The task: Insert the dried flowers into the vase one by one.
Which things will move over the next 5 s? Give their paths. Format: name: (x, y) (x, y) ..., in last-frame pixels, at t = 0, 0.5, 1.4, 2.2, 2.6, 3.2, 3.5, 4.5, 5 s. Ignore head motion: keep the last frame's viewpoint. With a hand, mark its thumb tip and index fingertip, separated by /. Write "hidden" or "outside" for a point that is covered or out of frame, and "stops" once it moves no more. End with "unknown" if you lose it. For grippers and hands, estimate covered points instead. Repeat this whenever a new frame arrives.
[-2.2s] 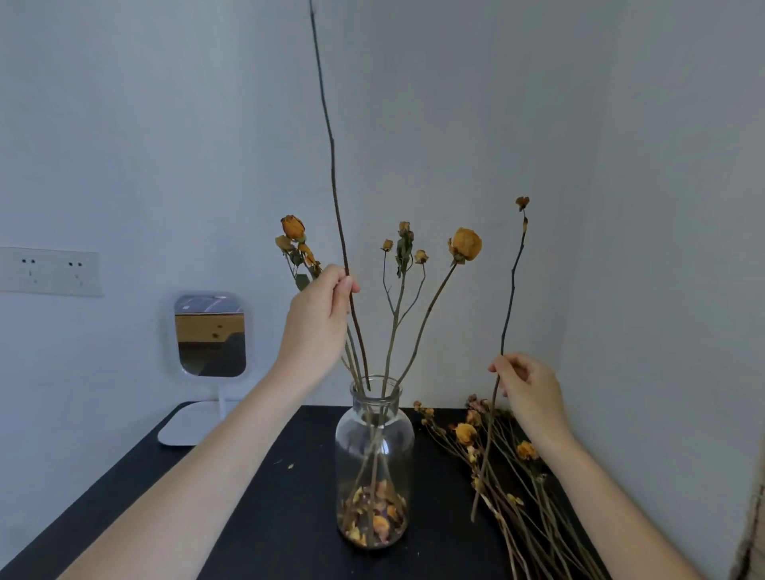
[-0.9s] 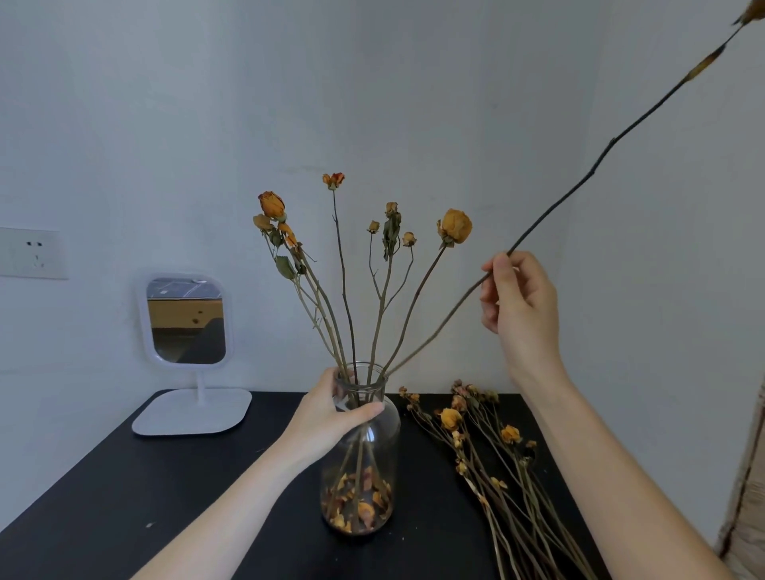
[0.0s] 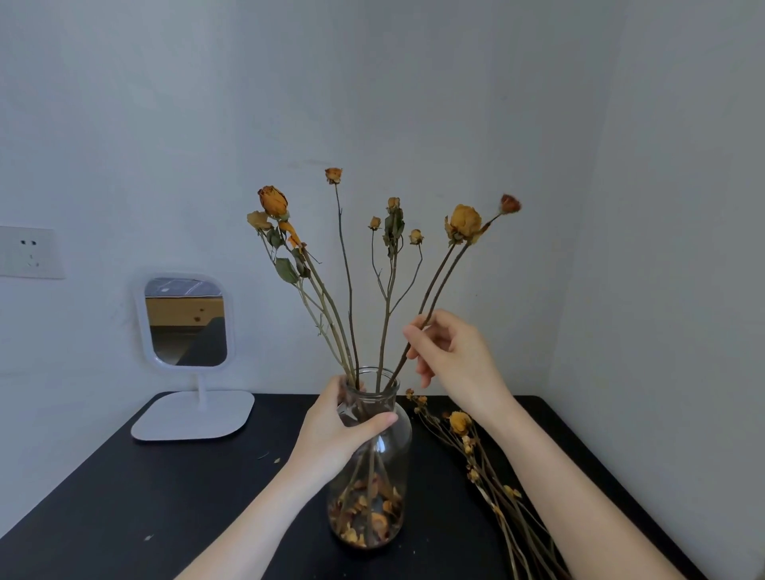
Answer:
dark stem with small rust-red flower: (442, 287) (422, 312) stops
branched spray of orange-pink rosebuds: hidden hidden hidden (495, 489) (507, 495) (512, 473) (508, 439) (306, 180) (340, 229)
yellow dried rose: (485, 468) (485, 468) (485, 468) (521, 476) (542, 469) (554, 458) (573, 446) (511, 384) (504, 381)
left hand: (398, 414)/(371, 379) (396, 409)/(372, 378) (480, 503)/(474, 499) (487, 466)/(487, 491) (498, 476)/(486, 490) (500, 448)/(498, 460) (500, 422)/(500, 429) (323, 238)/(335, 245) (344, 268)/(348, 268)
right hand: (405, 329)/(403, 332) (399, 334)/(398, 341) (514, 429)/(514, 428) (509, 474)/(512, 486) (518, 457)/(522, 468) (532, 437)/(534, 445) (552, 406)/(550, 413) (503, 372)/(501, 372) (497, 372)/(495, 373)

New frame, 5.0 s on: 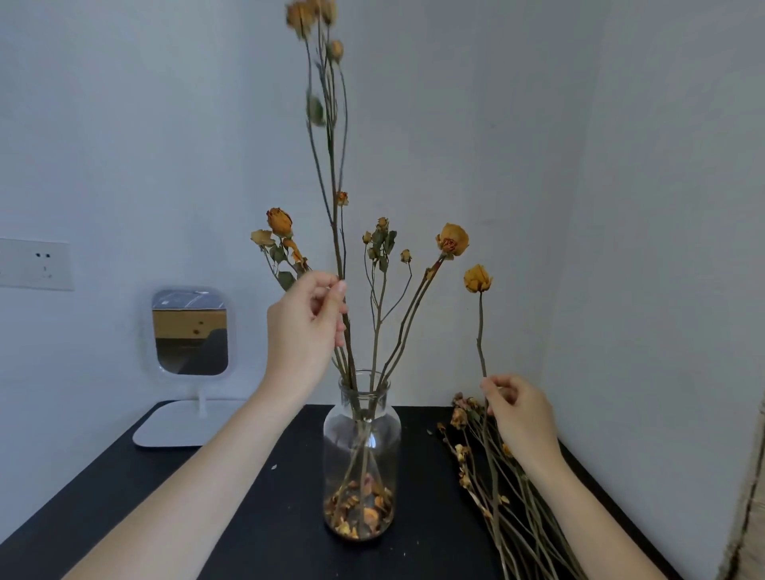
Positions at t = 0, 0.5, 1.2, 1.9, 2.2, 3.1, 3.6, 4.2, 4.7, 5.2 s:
branched spray of orange-pink rosebuds: (337, 245) (357, 317) (388, 322) stops
yellow dried rose: (486, 385) (476, 390) (495, 311) (438, 322) (417, 346) (397, 354) stops
short crooked stem with small bud: hidden hidden hidden hidden hidden hidden (494, 537) (495, 533) (497, 527) (511, 526)
spray of pink-purple rosebuds: hidden hidden hidden hidden hidden hidden (529, 515) (529, 474) (548, 463) (554, 461)
left hand: (340, 281)/(344, 280) (370, 363)/(362, 383) (386, 414)/(370, 384) (401, 410)/(377, 385) (401, 410)/(377, 382) (419, 499)/(401, 475) (489, 497)/(484, 507) (482, 492)/(476, 513) (487, 478)/(478, 489) (489, 458)/(493, 466)
right hand: (482, 378)/(481, 379) (471, 385)/(469, 386) (481, 319)/(474, 324) (419, 338)/(418, 342) (399, 351)/(402, 351) (498, 426)/(498, 430) (512, 495)/(521, 492) (520, 460)/(521, 464) (534, 436)/(534, 441) (543, 434)/(543, 438)

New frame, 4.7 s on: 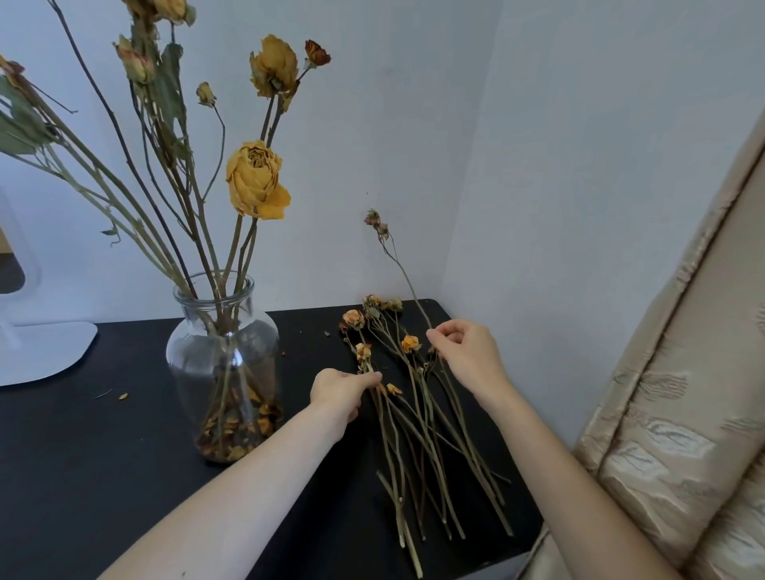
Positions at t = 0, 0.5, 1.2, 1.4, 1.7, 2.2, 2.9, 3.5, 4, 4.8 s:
short crooked stem with small bud: (387, 419) (399, 418) (370, 403) (175, 397) outside outside (103, 198) (115, 274) stops
spray of pink-purple rosebuds: (440, 353) (446, 350) (449, 334) (431, 308) (399, 293) (399, 285) (388, 292) (394, 154) (435, 72) (342, 160)
left hand: (380, 374)/(371, 385) (381, 355)/(385, 362) (348, 317)/(367, 324) (183, 286)/(219, 298) outside outside (139, 189)/(159, 190) (212, 336)/(223, 288) (230, 334)/(215, 291) (226, 332)/(214, 291)
right hand: (428, 328)/(428, 333) (437, 324)/(437, 328) (447, 304)/(448, 307) (430, 289)/(431, 288) (395, 280)/(392, 277) (390, 275)/(391, 273) (378, 280)/(379, 279) (369, 186)/(360, 188) (378, 115)/(365, 113) (247, 222)/(251, 222)

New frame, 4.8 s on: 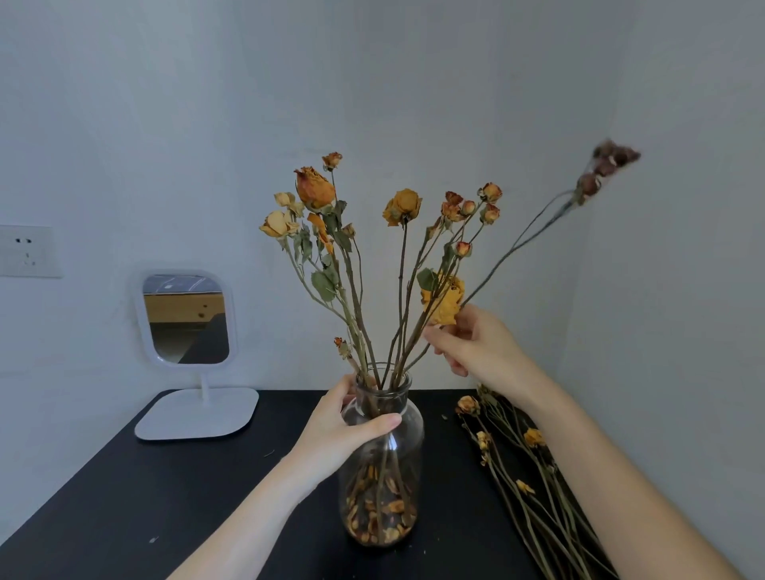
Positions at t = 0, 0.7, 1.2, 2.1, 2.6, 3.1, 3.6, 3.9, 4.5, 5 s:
spray of pink-purple rosebuds: (490, 275) (434, 309) (424, 310) stops
stem with small yellow bud cluster: (512, 502) (512, 502) (512, 502) (512, 502) (522, 527) (503, 514) (496, 517) (491, 522) (447, 461) (196, 277)
peach dried rose: (502, 462) (502, 462) (502, 462) (502, 462) (527, 504) (550, 493) (553, 485) (552, 495) (529, 423) (500, 414)
clear glass vase: (381, 460) (372, 460) (365, 455) stops
left hand: (402, 415)/(382, 378) (403, 416)/(375, 369) (383, 406)/(366, 374) (505, 494)/(501, 496) (510, 501)/(496, 504) (491, 479)/(491, 498) (492, 479)/(492, 499) (486, 487)/(486, 511) (451, 490)/(453, 493) (209, 277)/(227, 291)
right hand: (419, 326)/(422, 325) (410, 332)/(415, 338) (398, 333)/(403, 342) (548, 470)/(549, 473) (519, 508)/(526, 518) (535, 474)/(550, 499) (544, 467)/(550, 488) (542, 486)/(552, 501) (522, 417)/(521, 426) (493, 407)/(493, 417)

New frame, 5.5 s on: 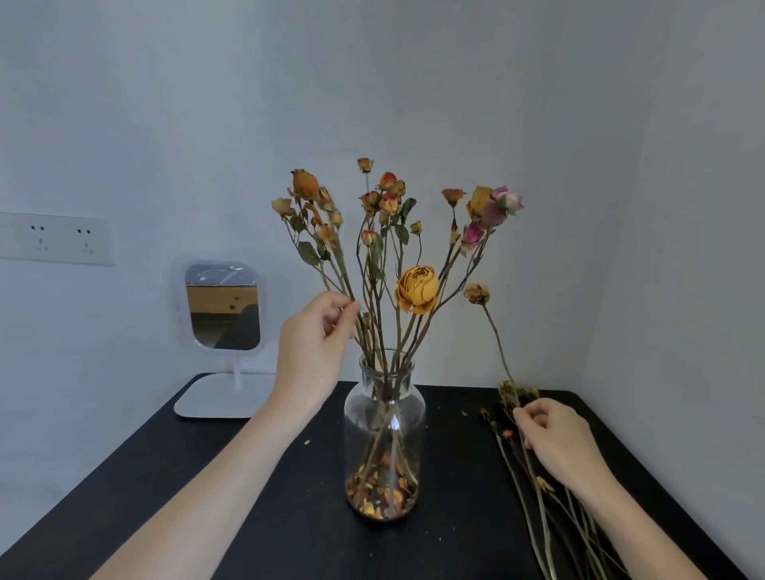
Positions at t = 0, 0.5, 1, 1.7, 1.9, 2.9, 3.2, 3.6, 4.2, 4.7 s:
stem with small yellow bud cluster: (349, 293) (376, 358) hidden hidden hidden hidden hidden hidden hidden hidden
peach dried rose: (518, 407) (518, 383) (545, 266) (521, 235) (494, 235) (399, 304) (394, 311) (379, 319) (353, 326) (350, 309)
clear glass vase: (384, 440) (384, 440) (383, 439) (370, 440) (368, 440) (368, 443) (366, 444) (366, 442) (366, 441) (368, 432)
left hand: (355, 304)/(358, 306) (367, 389)/(354, 371) (415, 388)/(389, 366) (403, 391)/(375, 350) (396, 391)/(361, 346) (393, 388)/(365, 348) (392, 389)/(364, 352) (390, 390)/(360, 357) (388, 394)/(364, 356) (382, 430)/(357, 384)
right hand: (511, 406)/(513, 413) (511, 385)/(509, 387) (510, 293)/(499, 297) (462, 282)/(454, 287) (437, 293)/(428, 296) (365, 330)/(363, 321) (357, 340)/(357, 335) (353, 338)/(358, 343) (346, 341)/(352, 338) (442, 388)/(443, 385)

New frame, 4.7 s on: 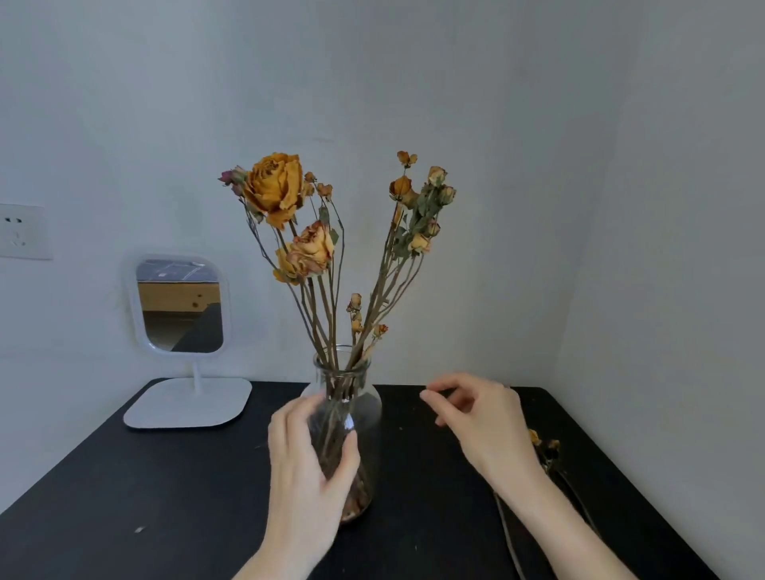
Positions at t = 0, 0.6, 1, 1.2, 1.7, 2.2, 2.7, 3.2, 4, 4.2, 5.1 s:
dark red rosebud on short stem: (494, 487) (494, 487) (471, 501) (458, 494) (455, 456) (272, 305) (293, 260) (352, 329) (324, 338) stops
thin stem with tiny orange bud: (526, 510) (526, 510) (543, 525) (535, 520) (543, 468) (485, 453) (467, 447) (462, 441) (530, 249) (490, 246) (391, 267)
left hand: (356, 439)/(329, 390) (508, 480)/(491, 486) (479, 485)/(470, 493) (461, 484)/(454, 496) (439, 490)/(437, 495) (300, 380)/(305, 380) (321, 321)/(327, 321) (348, 360)/(349, 358) (369, 384)/(346, 360) (367, 386)/(350, 364) (367, 390)/(349, 366)
right hand: (420, 392)/(421, 389) (533, 481)/(535, 483) (514, 503)/(522, 497) (520, 507)/(522, 499) (514, 442)/(524, 455) (461, 410)/(470, 412) (443, 409)/(454, 414) (439, 405)/(450, 408) (493, 269)/(494, 272) (449, 276)/(444, 282) (383, 284)/(377, 281)

